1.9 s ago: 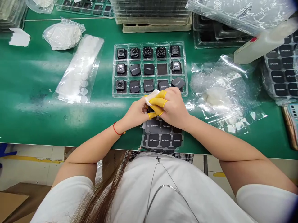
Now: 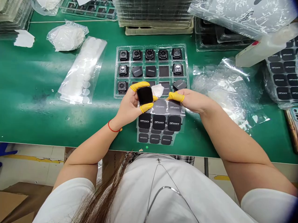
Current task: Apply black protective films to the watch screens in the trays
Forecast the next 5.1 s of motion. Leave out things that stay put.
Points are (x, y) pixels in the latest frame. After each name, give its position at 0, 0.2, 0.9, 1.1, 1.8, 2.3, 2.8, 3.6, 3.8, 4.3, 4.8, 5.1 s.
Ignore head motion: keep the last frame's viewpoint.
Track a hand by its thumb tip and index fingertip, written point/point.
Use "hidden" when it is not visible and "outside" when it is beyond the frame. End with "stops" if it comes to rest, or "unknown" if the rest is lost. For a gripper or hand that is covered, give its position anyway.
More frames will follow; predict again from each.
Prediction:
black smartwatch body: (145, 95) (141, 91) (152, 104) (156, 108) (155, 108) (158, 108) (163, 70) stops
black smartwatch body: (178, 69) (178, 69) (178, 69) (178, 69) (178, 69) (178, 69) (172, 76) (165, 85) (153, 110) (159, 112) (152, 107) (152, 107)
white wiping cloth: (158, 90) (158, 90) (158, 90) (158, 90) (158, 90) (158, 90) (158, 90) (158, 90) (158, 90) (158, 90) (155, 110) (153, 106)
sheet of black films: (160, 122) (157, 116) (161, 132) (159, 134) (159, 135) (161, 137) (158, 132) (159, 133) (159, 138) (164, 140) (157, 134) (157, 134)
black protective film: hidden hidden (162, 104) (157, 108) (156, 108) (158, 108) (163, 70) stops
left hand: (155, 105)/(147, 85) (152, 101)/(143, 81) (161, 113)/(156, 97) (160, 117)/(158, 99) (160, 118)/(158, 101) (162, 120)/(162, 104) (157, 115)/(157, 97) (158, 112)/(153, 92) (162, 117)/(158, 95) (162, 125)/(163, 107) (160, 117)/(158, 99) (159, 117)/(159, 100)
right hand: (166, 95)/(168, 104) (168, 100)/(167, 97) (166, 98)/(165, 96) (159, 105)/(157, 104) (160, 105)/(156, 104) (154, 110)/(149, 102) (166, 62)/(164, 60) (170, 79)/(161, 77) (153, 105)/(150, 106) (190, 85)/(194, 79) (158, 108)/(155, 109) (154, 108)/(150, 109)

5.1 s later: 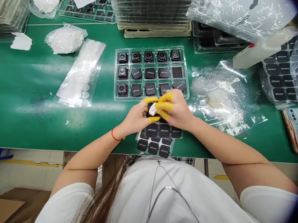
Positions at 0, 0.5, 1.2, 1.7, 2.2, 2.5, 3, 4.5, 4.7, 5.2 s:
black smartwatch body: (152, 109) (148, 101) (152, 105) (155, 109) (160, 101) (177, 71) stops
black smartwatch body: (175, 55) (175, 55) (175, 55) (175, 55) (175, 55) (175, 55) (174, 51) (153, 110) (154, 109) (154, 104)
white wiping cloth: (153, 109) (162, 92) (161, 91) (161, 91) (161, 91) (161, 91) (161, 91) (153, 109) (154, 102) (165, 86)
sheet of black films: (158, 136) (157, 129) (159, 132) (159, 134) (160, 135) (160, 133) (159, 132) (159, 140) (158, 137) (159, 133)
black protective film: hidden hidden (161, 105) (156, 109) (160, 101) (177, 71) stops
left hand: (160, 119)/(159, 102) (158, 111)/(152, 92) (157, 115)/(155, 97) (158, 118)/(158, 100) (159, 117)/(155, 94) (157, 114)/(155, 95) (155, 113)/(157, 99) (160, 119)/(159, 101) (160, 118)/(158, 101) (160, 114)/(156, 95)
right hand: (155, 110)/(150, 112) (163, 103)/(160, 96) (165, 100)/(164, 99) (159, 105)/(157, 105) (159, 93)/(158, 84) (182, 59)/(180, 57) (179, 47)/(182, 53) (155, 112)/(151, 113) (154, 108)/(150, 110) (162, 98)/(158, 93)

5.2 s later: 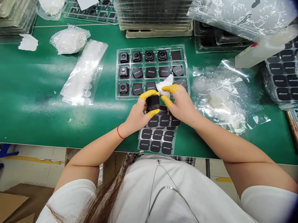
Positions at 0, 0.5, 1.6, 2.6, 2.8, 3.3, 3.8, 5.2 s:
black smartwatch body: (153, 102) (146, 98) (154, 109) (168, 62) (176, 54) hidden hidden (174, 54)
black smartwatch body: (162, 55) (162, 55) (162, 55) (162, 55) (162, 55) (160, 56) (160, 58) (152, 105)
white wiping cloth: (165, 85) (163, 87) (163, 87) (163, 87) (163, 87) (163, 87) (163, 87) (161, 91)
black protective film: hidden hidden (156, 109) (170, 63) (176, 54) hidden hidden (174, 54)
left hand: (160, 112)/(155, 94) (158, 106)/(151, 93) (159, 117)/(160, 101) (156, 112)/(153, 94) (156, 113)/(156, 98) (153, 110)/(155, 99) (153, 102)/(149, 93) (159, 114)/(157, 98)
right hand: (161, 97)/(158, 92) (159, 106)/(157, 106) (160, 105)/(158, 105) (170, 60)/(168, 57) (177, 47)/(178, 47) (162, 59)/(162, 55) (161, 66)/(158, 61) (160, 97)/(158, 98)

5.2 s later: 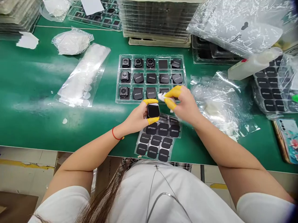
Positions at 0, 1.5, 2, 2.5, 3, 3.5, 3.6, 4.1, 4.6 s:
black smartwatch body: (153, 110) (143, 98) (149, 104) (154, 113) (154, 114) (155, 112) (157, 103) hidden hidden
sheet of black films: (157, 138) (154, 120) (155, 133) (154, 140) (154, 141) (154, 142) (155, 140) (153, 136) (151, 136)
black protective film: hidden (171, 104) (170, 99) (155, 113) (155, 114) (155, 112) (157, 103) hidden hidden
left hand: (159, 119)/(158, 103) (152, 108)/(145, 89) (156, 113)/(153, 97) (157, 121)/(160, 105) (157, 122)/(159, 105) (158, 121)/(159, 104) (157, 118)/(155, 98) (154, 115)/(153, 96) (150, 110)/(150, 95)
right hand: (161, 103)/(159, 104) (169, 105)/(166, 100) (173, 96)/(171, 97) (158, 109)/(156, 111) (157, 109)/(156, 111) (151, 110)/(149, 102) (155, 93)/(153, 93) (150, 63)/(152, 60) (150, 57)/(150, 52)

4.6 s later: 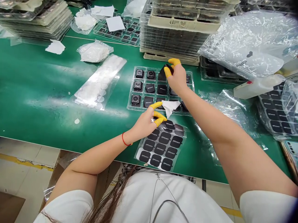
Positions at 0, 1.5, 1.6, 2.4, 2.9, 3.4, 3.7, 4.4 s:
black smartwatch body: (165, 71) (160, 123) (163, 121) (162, 110) (158, 109) (165, 118) stops
white wiping cloth: (170, 107) hidden (160, 117) (170, 106) stops
sheet of black films: (161, 145) (164, 151) (163, 150) (165, 134) (168, 137) (164, 148) stops
left hand: (162, 119)/(162, 105) (167, 131)/(167, 118) (168, 129)/(167, 114) (167, 120)/(163, 101) (166, 116)/(159, 102) (168, 127)/(167, 111) stops
right hand: (164, 71)/(164, 67) (161, 123)/(156, 123) (162, 121)/(157, 122) (175, 117)/(172, 115) (177, 116)/(176, 116) (169, 116)/(169, 116) (169, 116)/(169, 116) (168, 118)/(169, 116)

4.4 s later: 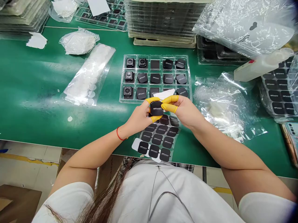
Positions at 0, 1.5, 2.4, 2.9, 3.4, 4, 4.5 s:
black smartwatch body: (156, 108) (159, 111) hidden hidden (155, 62) stops
black smartwatch body: (142, 63) (142, 63) (142, 63) (141, 65) (163, 69) (157, 112) (155, 110)
sheet of black films: (158, 139) (158, 144) hidden hidden (160, 150) (160, 144) (160, 144)
black protective film: (157, 108) (159, 111) hidden hidden (155, 62) stops
left hand: (161, 117)/(159, 101) (163, 121)/(164, 106) unknown
right hand: (160, 108)/(161, 106) (155, 112)/(153, 102) (145, 64)/(145, 60) (138, 67)/(141, 61) (166, 63)/(160, 62) (160, 111)/(155, 112) (203, 87)/(204, 88)

